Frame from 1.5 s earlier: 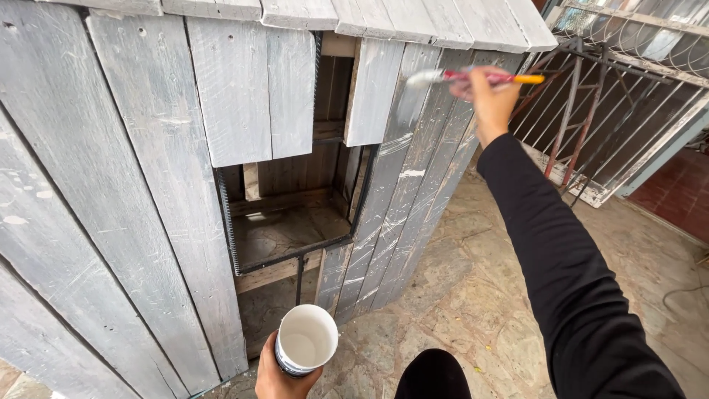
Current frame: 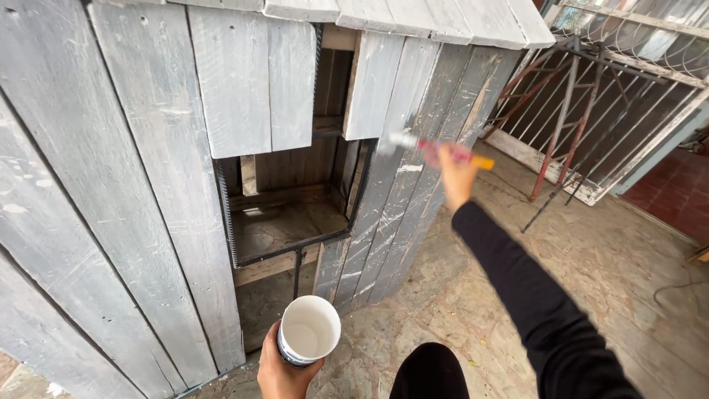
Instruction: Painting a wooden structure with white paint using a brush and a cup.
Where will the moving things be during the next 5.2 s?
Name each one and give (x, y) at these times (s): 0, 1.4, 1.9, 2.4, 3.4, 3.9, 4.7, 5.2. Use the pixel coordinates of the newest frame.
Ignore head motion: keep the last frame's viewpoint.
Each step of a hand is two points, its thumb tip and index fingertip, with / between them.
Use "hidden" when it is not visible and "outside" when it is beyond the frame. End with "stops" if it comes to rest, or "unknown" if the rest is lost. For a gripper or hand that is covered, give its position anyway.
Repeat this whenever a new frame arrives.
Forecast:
paintbrush with red and yellow handle: (441, 150) (432, 168) (472, 99) (455, 78) (393, 225) (418, 170) (442, 142) (398, 236)
right hand: (440, 144)/(437, 144) (433, 166)/(430, 162) (472, 92)/(467, 89) (454, 72)/(453, 65) (389, 221)/(388, 221) (420, 168)/(417, 170) (445, 140)/(444, 135) (395, 232)/(394, 230)

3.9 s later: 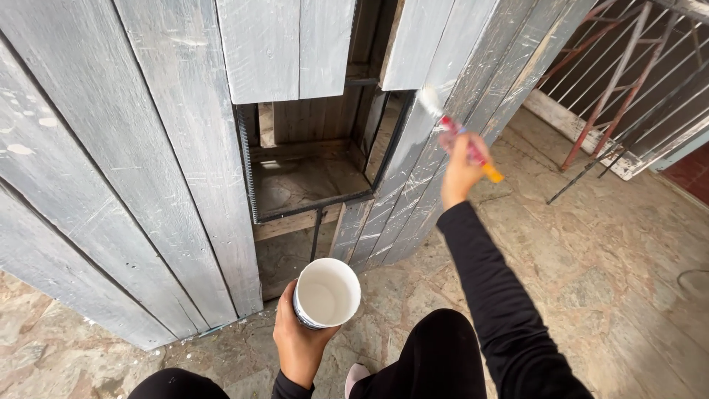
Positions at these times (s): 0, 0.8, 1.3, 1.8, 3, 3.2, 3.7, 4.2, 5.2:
paintbrush with red and yellow handle: (460, 135) (494, 104) (424, 205) (552, 17) (439, 279) (468, 285) (420, 324) (373, 298) (400, 275)
white paint cup with dark blue label: (326, 294) (324, 293) (329, 293) (327, 294) (323, 288) (333, 300) (359, 304) (357, 308) (354, 303)
left hand: (344, 319)/(297, 283) (338, 320)/(293, 283) (344, 319)/(300, 282) (342, 321)/(298, 283) (337, 314)/(291, 280) (346, 322)/(299, 288) (360, 336)/(326, 285) (355, 341)/(322, 288) (355, 332)/(314, 288)
right hand: (463, 133)/(459, 135) (498, 101)/(498, 95) (422, 201)/(421, 199) (553, 7)/(542, 5) (456, 267)/(442, 280) (484, 278)/(462, 275) (400, 331)/(389, 326) (345, 307)/(375, 313) (387, 250)/(393, 272)

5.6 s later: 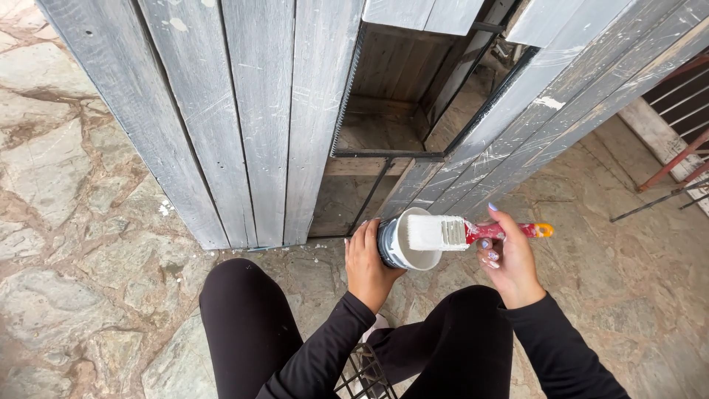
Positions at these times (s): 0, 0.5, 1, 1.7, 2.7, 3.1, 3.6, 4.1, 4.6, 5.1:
paintbrush with red and yellow handle: (481, 232) (475, 262) (474, 270) (542, 308) (495, 178) (496, 174) (603, 110) (497, 191) (571, 126) (486, 185)
white paint cup with dark blue label: (410, 241) (411, 243) (409, 255) (461, 259) (404, 221) (405, 223) (399, 222) (395, 219) (392, 217) (392, 211)
left hand: (404, 267)/(377, 219) (414, 267)/(382, 222) (411, 282)/(383, 238) (469, 294)/(437, 243) (407, 248)/(379, 204) (408, 250)/(380, 205) (403, 249)/(377, 206) (400, 247)/(372, 204) (397, 246)/(367, 202) (398, 240)/(367, 196)
right hand: (491, 205)/(480, 226) (496, 248)/(480, 257) (481, 277)/(473, 267) (535, 306)/(534, 293) (491, 174)/(491, 170) (494, 167)/(492, 165) (605, 107)/(610, 103) (497, 186)/(495, 182) (573, 122)/(573, 122) (484, 181)/(484, 181)

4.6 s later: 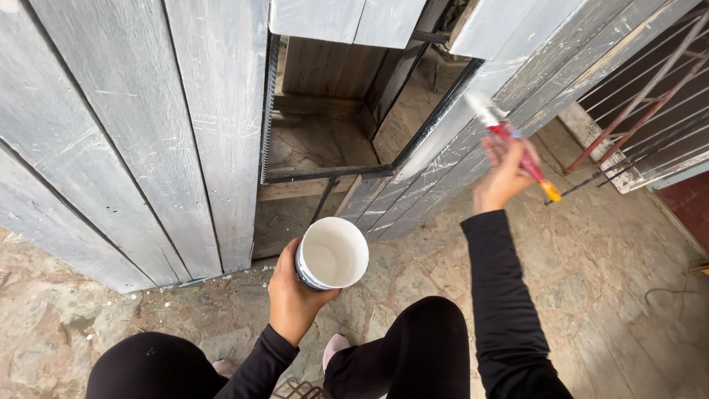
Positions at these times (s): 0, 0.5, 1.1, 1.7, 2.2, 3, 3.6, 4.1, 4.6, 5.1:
paintbrush with red and yellow handle: (512, 143) (431, 202) (455, 143) (469, 118) (465, 144) (411, 183) (402, 184) (432, 162) (412, 194) (396, 204)
white paint cup with dark blue label: (331, 255) (331, 250) (338, 249) (337, 248) (338, 248) (337, 246) (338, 245) stops
left hand: (340, 288)/(301, 240) (340, 283)/(300, 234) (340, 282)/(304, 231) (338, 282)/(302, 231) (340, 283)/(303, 230) (340, 284)/(300, 227) (342, 279)/(302, 225) (340, 278)/(300, 224) (338, 276)/(301, 225) (340, 272)/(301, 222)
right hand: (513, 138)/(514, 138) (429, 197)/(429, 198) (455, 137)/(451, 131) (464, 114)/(464, 109) (458, 137)/(455, 132) (406, 180)/(408, 171) (391, 187)/(394, 178) (425, 160)/(424, 157) (409, 189)/(406, 181) (393, 206)/(390, 201)

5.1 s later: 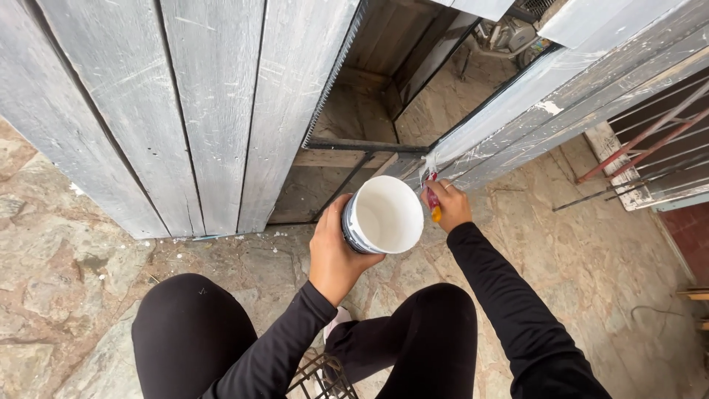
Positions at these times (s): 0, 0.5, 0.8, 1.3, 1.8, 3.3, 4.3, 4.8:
paintbrush with red and yellow handle: (431, 188) (435, 181) (461, 167) (551, 115) (570, 112) outside outside (511, 167)
white paint cup with dark blue label: (383, 216) (382, 216) (383, 218) (385, 221) (383, 222) (372, 222) (362, 209) (352, 210)
left hand: (384, 249)/(351, 192) (382, 248)/(348, 193) (385, 249)/(351, 193) (386, 257)/(352, 201) (385, 257)/(353, 204) (382, 255)/(347, 201) (377, 242)/(336, 191) (369, 244)/(327, 194)
right hand: (427, 190)/(426, 185) (431, 182)/(432, 177) (454, 167)/(453, 161) (548, 104)/(548, 99) (561, 99)/(565, 97) outside outside (519, 164)/(516, 160)

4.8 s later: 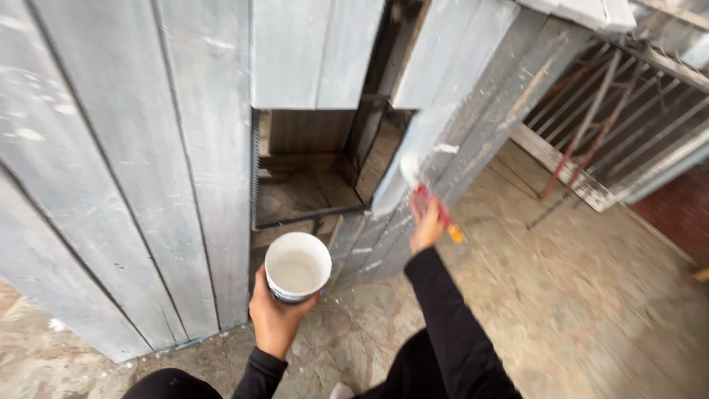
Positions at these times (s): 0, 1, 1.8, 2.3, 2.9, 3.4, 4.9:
paintbrush with red and yellow handle: (430, 199) (452, 305) (425, 350) (396, 354) (427, 332) (391, 313) (405, 313)
white paint cup with dark blue label: (296, 268) (324, 304) (350, 322) (353, 321) (345, 324) (353, 327) (357, 327)
left hand: (316, 294)/(271, 260) (338, 330)/(294, 301) (354, 339)/(313, 307) (353, 338)/(312, 308) (351, 343)/(309, 309) (358, 348)/(315, 310) (362, 352)/(321, 312)
right hand: (433, 196)/(432, 193) (456, 294)/(446, 291) (404, 336)/(412, 347) (382, 337)/(389, 336) (418, 326)/(422, 322) (379, 311)/(377, 300) (399, 304)/(397, 306)

